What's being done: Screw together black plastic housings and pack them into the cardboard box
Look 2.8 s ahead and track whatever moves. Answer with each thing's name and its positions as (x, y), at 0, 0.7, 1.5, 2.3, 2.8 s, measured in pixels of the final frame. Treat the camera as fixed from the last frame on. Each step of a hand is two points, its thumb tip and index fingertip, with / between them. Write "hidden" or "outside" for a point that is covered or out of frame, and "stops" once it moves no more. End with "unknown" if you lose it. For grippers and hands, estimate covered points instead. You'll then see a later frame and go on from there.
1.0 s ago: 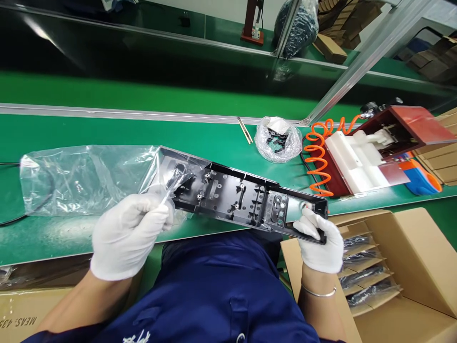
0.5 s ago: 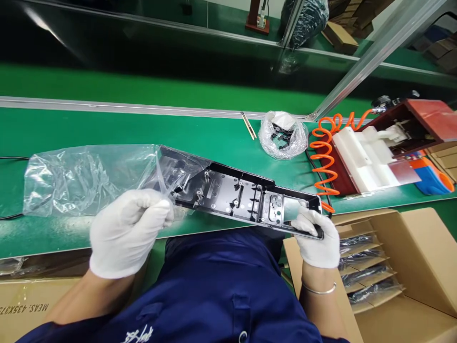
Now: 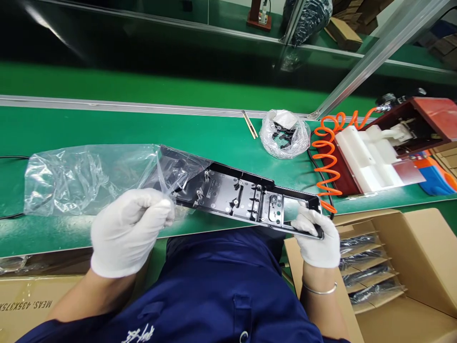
black plastic housing: (241, 197) (247, 195) (237, 189) (233, 185) (223, 187)
long clear plastic bag: (99, 180) (97, 179) (105, 174) (117, 170) (93, 165)
left hand: (167, 202)/(166, 214) (180, 192)/(176, 206) (210, 201)/(207, 178) (202, 198)/(202, 174) (214, 204)/(210, 176)
right hand: (311, 213)/(309, 210) (304, 212)/(307, 210) (286, 194)/(292, 196) (293, 179)/(293, 182) (283, 185)/(291, 191)

